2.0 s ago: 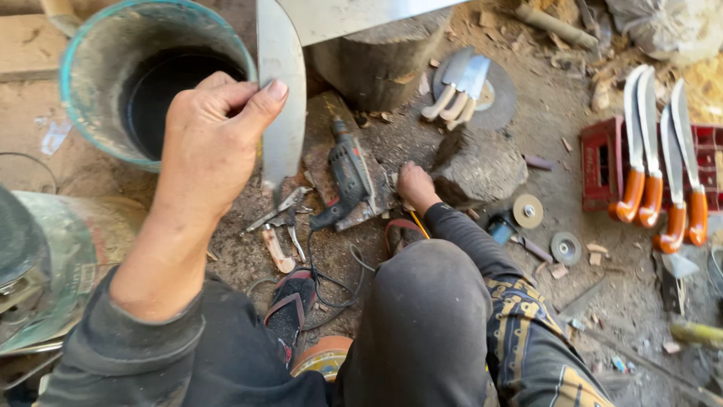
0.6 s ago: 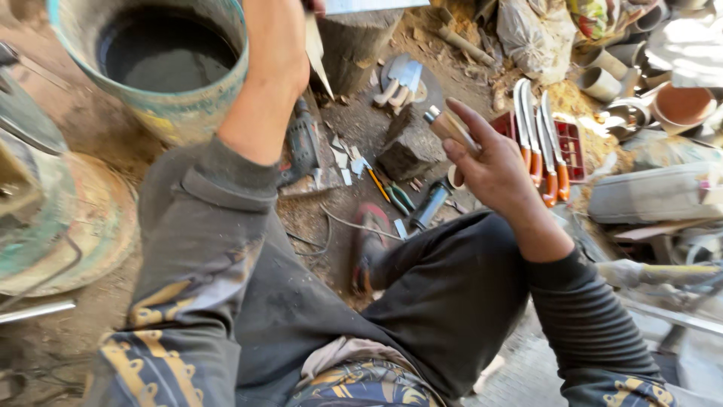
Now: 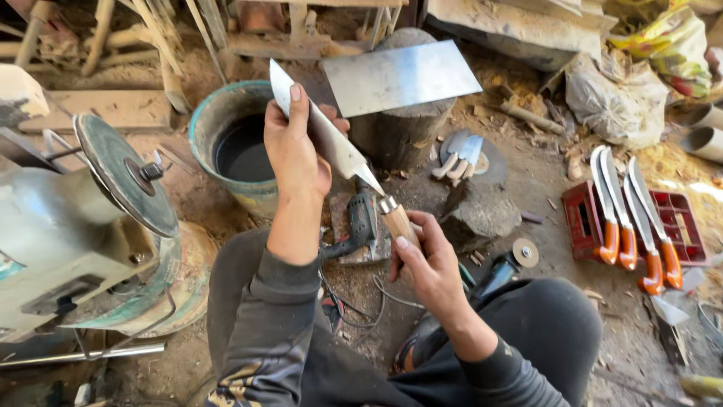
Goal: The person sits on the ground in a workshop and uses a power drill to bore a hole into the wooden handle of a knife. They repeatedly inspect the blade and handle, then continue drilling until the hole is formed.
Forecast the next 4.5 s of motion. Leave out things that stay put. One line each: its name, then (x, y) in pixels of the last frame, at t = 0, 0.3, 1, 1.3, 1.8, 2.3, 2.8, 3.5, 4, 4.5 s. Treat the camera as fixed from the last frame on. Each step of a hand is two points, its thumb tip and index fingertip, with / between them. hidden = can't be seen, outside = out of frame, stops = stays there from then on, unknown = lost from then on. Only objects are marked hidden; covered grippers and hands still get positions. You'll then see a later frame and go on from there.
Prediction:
steel knife blade: (322, 130) (318, 134) (285, 140) (292, 144) (299, 141) (303, 151) (308, 155) (298, 161) (302, 153) (298, 151)
wooden knife handle with metal collar: (401, 230) (402, 238) (380, 255) (374, 252) (372, 242) (380, 261) (378, 270) (362, 255) (331, 245) (338, 245)
left hand: (295, 88)/(301, 101) (289, 89)/(295, 103) (248, 93)/(255, 108) (269, 102)/(272, 117) (275, 105)/(283, 116) (262, 115)/(312, 118) (269, 87)/(324, 120) (248, 103)/(284, 121) (276, 126)/(305, 137) (276, 122)/(293, 146)
right hand: (402, 238)/(398, 217) (402, 245)/(396, 223) (384, 257)/(373, 238) (377, 252)/(364, 234) (372, 248)/(361, 226) (384, 274)/(363, 255) (379, 269)/(368, 275) (358, 253)/(349, 255) (353, 231)/(312, 222) (360, 229)/(317, 225)

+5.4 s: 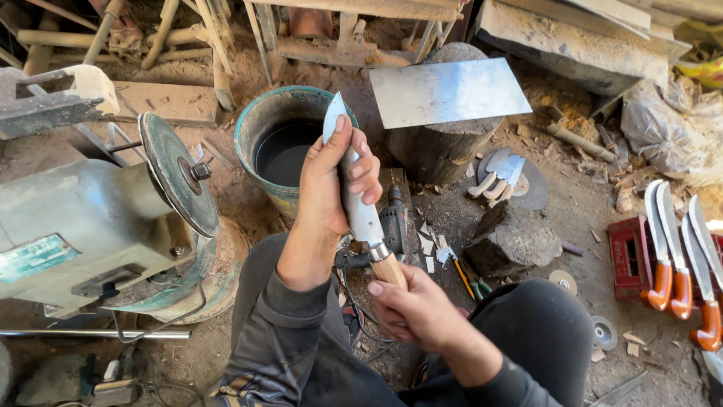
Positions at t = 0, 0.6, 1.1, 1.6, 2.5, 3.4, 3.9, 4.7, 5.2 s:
steel knife blade: (352, 181) (322, 183) (337, 195) (354, 176) (360, 180) (357, 172) (336, 168) (330, 164) (337, 187)
wooden knife handle with metal collar: (390, 277) (400, 286) (398, 285) (408, 282) (407, 288) (393, 280) (391, 254) (377, 271) (379, 300)
left hand: (330, 123)/(349, 151) (255, 112)/(292, 136) (276, 119)/(316, 149) (323, 122)/(355, 156) (331, 131)/(363, 163) (337, 138)/(355, 159) (300, 124)/(325, 122) (290, 103)/(335, 118) (304, 104)/(338, 153)
right hand: (370, 292)/(375, 295) (400, 289)/(381, 282) (397, 291)/(383, 284) (404, 289)/(388, 283) (406, 293)/(390, 289) (418, 268)/(369, 244) (409, 245)/(377, 241) (384, 253)/(358, 264) (389, 286)/(364, 292)

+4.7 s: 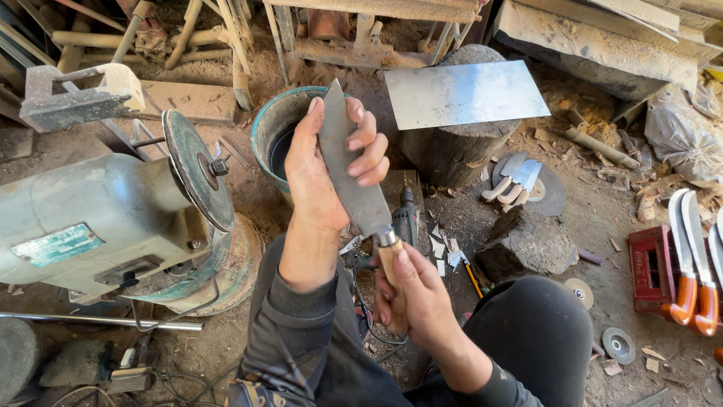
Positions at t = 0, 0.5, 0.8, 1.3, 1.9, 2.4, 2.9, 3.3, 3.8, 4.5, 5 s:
steel knife blade: (348, 162) (354, 184) (346, 188) (350, 162) (369, 166) (362, 168) (374, 161) (380, 164) (381, 164) (574, 202) outside
wooden knife handle with metal collar: (393, 269) (394, 298) (396, 300) (388, 299) (405, 274) (395, 279) (416, 264) (428, 263) (427, 266) (533, 237) (641, 220)
left hand: (311, 101)/(354, 116) (324, 102)/(356, 151) (308, 120)/(354, 165) (318, 105)/(355, 120) (347, 120)/(364, 146) (358, 117)/(360, 145) (352, 122)/(373, 149) (362, 130)/(381, 153) (362, 128)/(380, 151) (570, 192)/(566, 183) (490, 140)/(488, 127)
right hand: (401, 252)/(374, 262) (405, 285)/(379, 290) (408, 287)/(380, 291) (406, 277)/(375, 263) (426, 255)/(380, 242) (404, 256)/(366, 261) (435, 246)/(382, 236) (449, 243)/(393, 227) (447, 246)/(390, 232) (536, 213)/(544, 201) outside

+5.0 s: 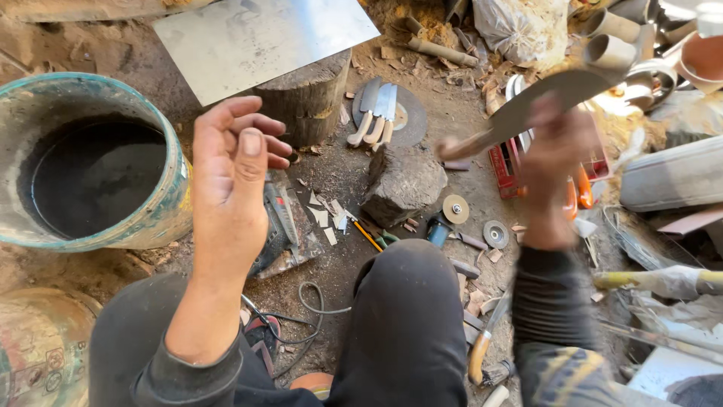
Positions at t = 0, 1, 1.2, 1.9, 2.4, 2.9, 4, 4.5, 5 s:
steel knife blade: (548, 98) (188, 197) (158, 217) (147, 224) (139, 216) (119, 245) (152, 180) (122, 184) (204, 202)
wooden knife handle with metal collar: (465, 147) (304, 274) (294, 281) (281, 291) (276, 307) (267, 346) (188, 375) (202, 359) (276, 316)
left hand: (257, 135)/(257, 107) (101, 152)/(182, 144) (63, 171)/(159, 169) (62, 177)/(151, 179) (60, 171)/(136, 159) outside/(111, 141) (107, 151)/(142, 168) (51, 149)/(107, 167) (33, 149)/(162, 136)
right hand: (544, 100)/(534, 106) (287, 276)/(282, 273) (277, 282)/(282, 288) (257, 290)/(257, 290) (252, 317)/(261, 305) (250, 347)/(242, 336) (199, 347)/(121, 350) (195, 336)/(159, 337) (257, 295)/(263, 312)

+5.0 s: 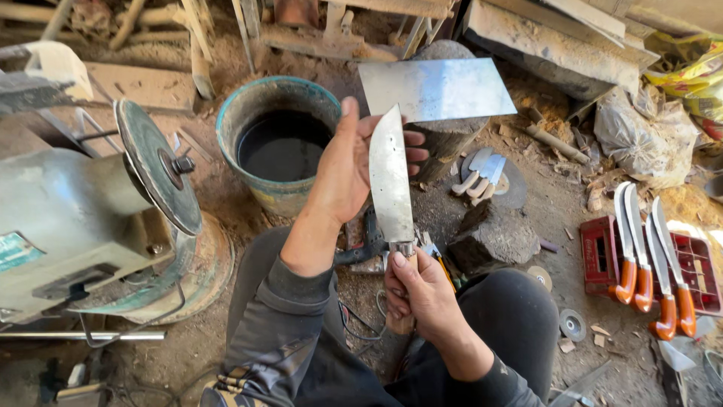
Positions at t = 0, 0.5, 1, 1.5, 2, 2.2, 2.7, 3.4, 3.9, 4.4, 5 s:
steel knife blade: (390, 175) (396, 185) (513, 198) outside (599, 192) (631, 172) (626, 142) (466, 101) (398, 131) (408, 136) (372, 136)
wooden knife handle with metal collar: (403, 277) (404, 290) (468, 247) (612, 220) (532, 227) (515, 227) (499, 218) (462, 226) (427, 227) (446, 232) (413, 224)
left hand: (344, 105)/(399, 122) (390, 120)/(416, 157) (523, 200)/(541, 158) (450, 142)/(455, 130) (441, 136)/(446, 127) (492, 187)/(486, 166) (518, 239)/(513, 206) (405, 122)/(440, 124) (387, 116)/(401, 132) (397, 123)/(408, 141) (359, 102)/(376, 107)
right hand: (397, 255)/(393, 271) (397, 265)/(397, 281) (495, 223)/(501, 206) outside (583, 204)/(579, 215) (604, 189)/(588, 199) (627, 191)/(583, 185) (474, 226)/(445, 211) (449, 229)/(416, 216) (476, 229)/(431, 217) (406, 252)/(431, 218)

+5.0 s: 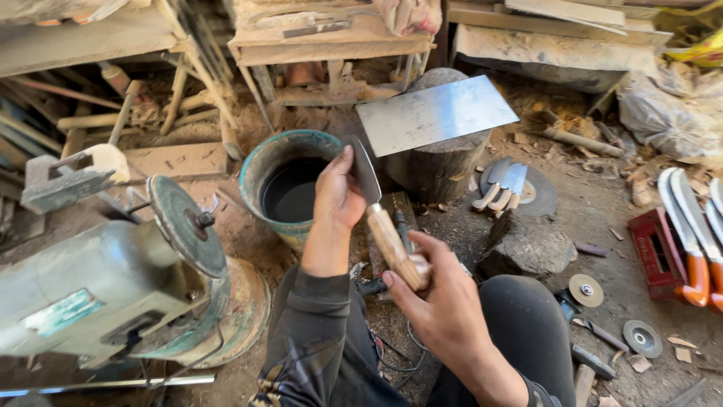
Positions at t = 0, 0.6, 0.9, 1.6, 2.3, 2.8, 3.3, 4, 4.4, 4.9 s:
steel knife blade: (364, 172) (367, 173) (365, 172) (377, 197) (394, 215) (390, 219) (388, 230) (387, 221) (374, 204) (378, 191)
wooden knife handle with metal collar: (395, 249) (393, 240) (391, 239) (413, 299) (416, 314) (418, 318) (411, 320) (427, 305) (397, 310) (410, 290)
left hand: (346, 145)/(363, 145) (355, 154)/(367, 158) (354, 153)/(367, 157) (360, 161)/(397, 152) (385, 167)/(417, 175) (378, 169)/(414, 173) (372, 163)/(405, 165) (379, 182)/(417, 181) (347, 158)/(369, 168) (361, 166)/(377, 178)
right hand: (390, 276)/(413, 240) (382, 270)/(410, 249) (381, 270)/(409, 252) (405, 285)/(390, 276) (404, 284)/(410, 306) (399, 296)/(406, 302) (394, 312)/(400, 310) (399, 301)/(409, 302) (394, 308)/(372, 276) (427, 268)/(388, 254)

